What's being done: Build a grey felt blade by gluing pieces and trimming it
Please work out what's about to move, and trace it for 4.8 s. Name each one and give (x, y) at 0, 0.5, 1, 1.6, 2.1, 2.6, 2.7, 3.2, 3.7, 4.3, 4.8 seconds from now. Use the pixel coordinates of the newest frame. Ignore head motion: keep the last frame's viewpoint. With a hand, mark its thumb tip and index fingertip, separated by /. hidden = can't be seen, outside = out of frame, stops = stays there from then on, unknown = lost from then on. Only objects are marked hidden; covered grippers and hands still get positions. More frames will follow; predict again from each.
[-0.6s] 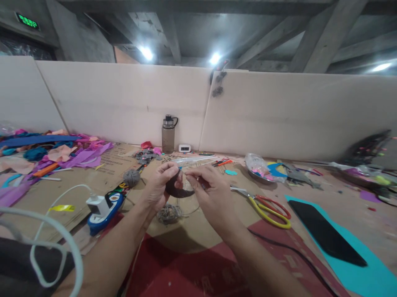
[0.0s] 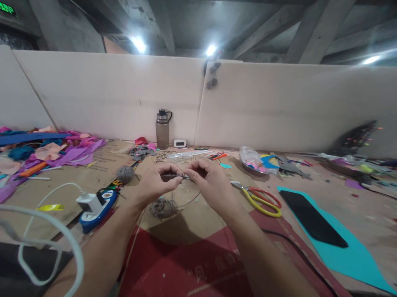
curved grey felt blade: (170, 177) (167, 172) (170, 183) (166, 176) (166, 174) (172, 179) (172, 178) (167, 172) (172, 184) (170, 189) (141, 171)
left hand: (182, 179)/(180, 178) (179, 170)/(175, 168) (176, 166)/(174, 166) (180, 174)/(175, 173) (179, 172)/(173, 173) (178, 179)/(180, 177) (177, 177)/(178, 175) (176, 169)/(173, 167) (177, 164)/(177, 165) (177, 165)/(175, 166) (142, 145)/(139, 148)
right hand: (186, 169)/(186, 174) (186, 171)/(183, 174) (185, 172)/(180, 174) (186, 170)/(182, 173) (183, 172)/(180, 175) (189, 173)/(188, 177) (188, 172)/(186, 177) (185, 176)/(177, 172) (186, 173)/(179, 171) (183, 174)/(177, 177) (183, 172)/(178, 174)

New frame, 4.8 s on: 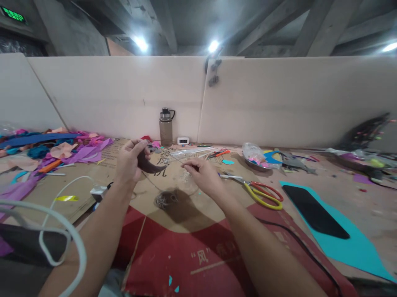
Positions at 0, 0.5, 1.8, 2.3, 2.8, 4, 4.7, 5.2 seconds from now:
curved grey felt blade: (147, 165) (152, 162) (158, 166) (158, 168) (157, 167) (161, 166) (155, 155) (166, 173)
red and yellow handled scissors: (254, 190) (254, 190) hidden (242, 189) hidden (191, 183) (184, 186) (198, 157)
left hand: (147, 142)/(144, 144) (152, 143)/(152, 146) (158, 145)/(158, 148) (161, 147)/(160, 150) (159, 146)/(158, 150) (164, 149)/(163, 151) (163, 153)/(164, 150) (171, 153)/(169, 151)
right hand: (186, 166)/(181, 168) (185, 180)/(183, 188) unknown

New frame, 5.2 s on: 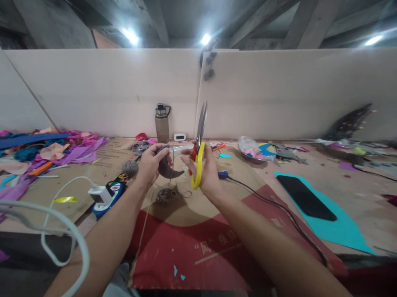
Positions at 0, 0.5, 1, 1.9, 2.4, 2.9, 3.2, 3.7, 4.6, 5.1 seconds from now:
curved grey felt blade: (166, 169) (168, 172) (165, 176) (165, 175) (165, 178) (167, 171) (164, 171) (164, 173) (163, 171) (167, 169)
red and yellow handled scissors: (198, 152) (192, 150) (192, 153) (193, 155) (193, 158) (192, 156) (189, 156) (193, 158) (184, 176) (184, 176)
left hand: (169, 150)/(167, 148) (175, 153)/(174, 155) (177, 162)/(175, 165) (174, 159)/(174, 161) (179, 171)/(179, 171) (179, 168)/(178, 167) (177, 157)/(173, 155) (172, 153)/(170, 152) (172, 153)/(169, 152) (173, 154)/(172, 154)
right hand: (183, 155)/(193, 144) (177, 152)/(186, 143) (178, 161)/(185, 147) (181, 161)/(185, 151) (182, 164)/(185, 153) (180, 164)/(184, 151) (178, 164)/(183, 149) (181, 159)/(186, 153) (177, 149)/(178, 146) (176, 153)/(177, 155)

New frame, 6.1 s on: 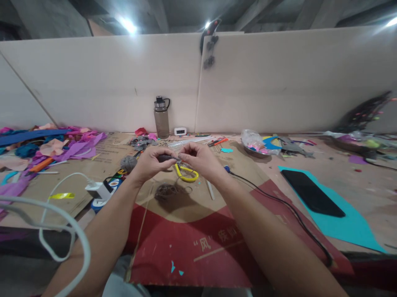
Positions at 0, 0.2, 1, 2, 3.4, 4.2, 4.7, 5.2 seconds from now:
curved grey felt blade: (166, 158) (166, 159) (163, 161) (167, 161) (164, 167) (163, 167) (163, 166) (141, 154)
left hand: (176, 161)/(176, 159) (176, 161)/(177, 159) (170, 149)/(170, 148) (176, 161)/(178, 160) (169, 148)/(168, 149) (171, 148)/(168, 148) (168, 146)/(165, 145) (140, 135)/(138, 136)
right hand: (179, 155)/(181, 156) (181, 156)/(181, 159) (179, 150)/(179, 152) (179, 156)/(179, 160) (181, 159)/(169, 152) (183, 149)/(181, 149) (178, 156)/(176, 160) (184, 157)/(182, 165)

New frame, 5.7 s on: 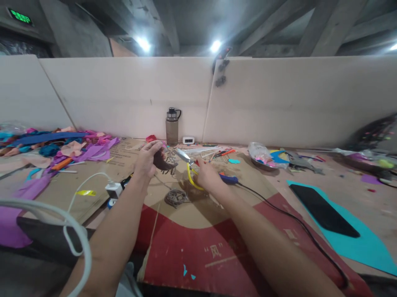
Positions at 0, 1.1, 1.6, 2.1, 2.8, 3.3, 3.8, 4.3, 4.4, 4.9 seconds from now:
curved grey felt blade: (161, 162) (153, 148) (158, 149) (158, 149) (160, 164) (177, 167) (171, 160) (174, 167) (175, 167) (177, 170)
red and yellow handled scissors: (192, 167) (187, 177) (187, 177) (188, 176) (196, 230) (202, 227) stops
blue hot glue gun: (226, 178) (226, 178) (226, 178) (226, 178) (226, 178) (219, 175) (215, 174) (220, 167) (221, 165) (214, 148)
left hand: (163, 144)/(161, 145) (164, 144)/(162, 143) (168, 147)/(166, 145) (168, 146)/(166, 145) (161, 144)/(160, 146) (181, 146)/(178, 148) (171, 142)/(169, 145) (177, 148)/(175, 150) (178, 149)/(176, 151) (179, 150)/(178, 152)
right hand: (196, 175)/(197, 161) (182, 177)/(177, 180) (182, 173)/(179, 181) (183, 174)/(180, 180) (215, 234)/(194, 227) (206, 162)/(202, 163) (222, 177)/(222, 171) unknown

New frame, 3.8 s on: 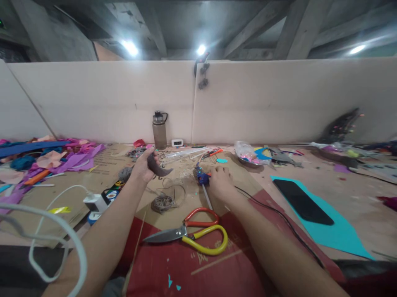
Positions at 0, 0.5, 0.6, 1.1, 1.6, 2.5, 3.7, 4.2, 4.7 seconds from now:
curved grey felt blade: (156, 167) (160, 173) (161, 173) (163, 176) (166, 178) stops
blue hot glue gun: (202, 177) (206, 170) (207, 168) (194, 152) (196, 158) (197, 159) stops
left hand: (156, 149)/(154, 151) (162, 154)/(160, 156) (163, 155)/(161, 157) (164, 156)/(163, 158) (166, 160)/(165, 159) (169, 159)/(168, 161) stops

